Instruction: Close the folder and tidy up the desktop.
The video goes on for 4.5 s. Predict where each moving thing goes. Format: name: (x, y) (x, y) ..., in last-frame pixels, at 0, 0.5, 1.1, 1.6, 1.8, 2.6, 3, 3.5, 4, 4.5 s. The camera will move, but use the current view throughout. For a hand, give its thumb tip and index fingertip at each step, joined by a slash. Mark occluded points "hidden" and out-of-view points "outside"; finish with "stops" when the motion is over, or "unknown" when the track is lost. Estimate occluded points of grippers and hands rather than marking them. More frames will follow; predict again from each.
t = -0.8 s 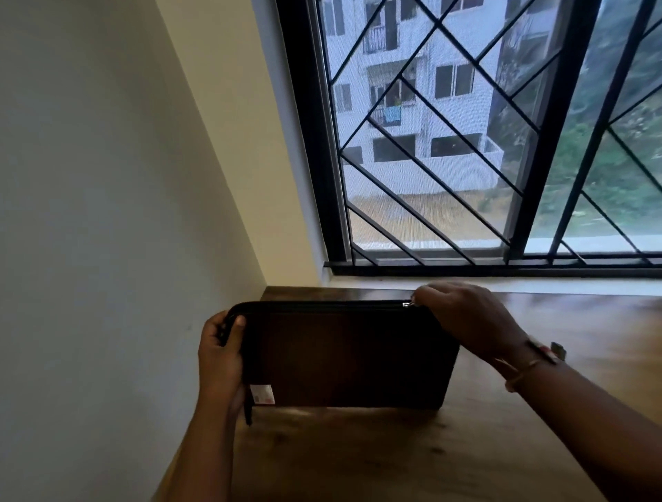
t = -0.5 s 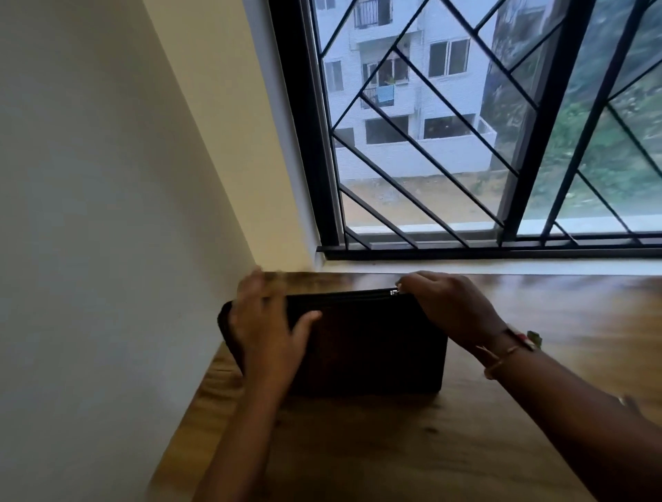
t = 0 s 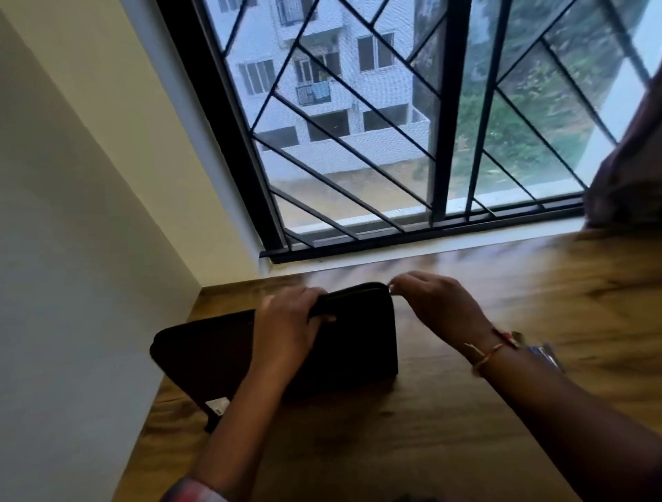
black zippered folder: (277, 350) (281, 307) (291, 322) (287, 375) (274, 399) (228, 383) stops
blue and silver stapler: (546, 359) (546, 359) (546, 359) (546, 359) (546, 359) (546, 359) (546, 359) (546, 365) (465, 366) (316, 364)
left hand: (324, 313)/(323, 289) (241, 304)/(225, 294) (295, 332)/(292, 324) (284, 399)/(273, 367) (256, 416)/(248, 382) (227, 406)/(209, 384) (305, 381)/(287, 363) (493, 374)/(467, 337) (442, 377)/(414, 344) (294, 389)/(276, 361)
right hand: (399, 291)/(395, 289) (408, 268)/(401, 263) (288, 343)/(290, 308) (334, 307)/(324, 312) (316, 320)/(316, 333) (259, 396)/(276, 356) (360, 361)/(377, 328) (531, 368)/(555, 352) (453, 368)/(460, 362) (309, 366)/(320, 363)

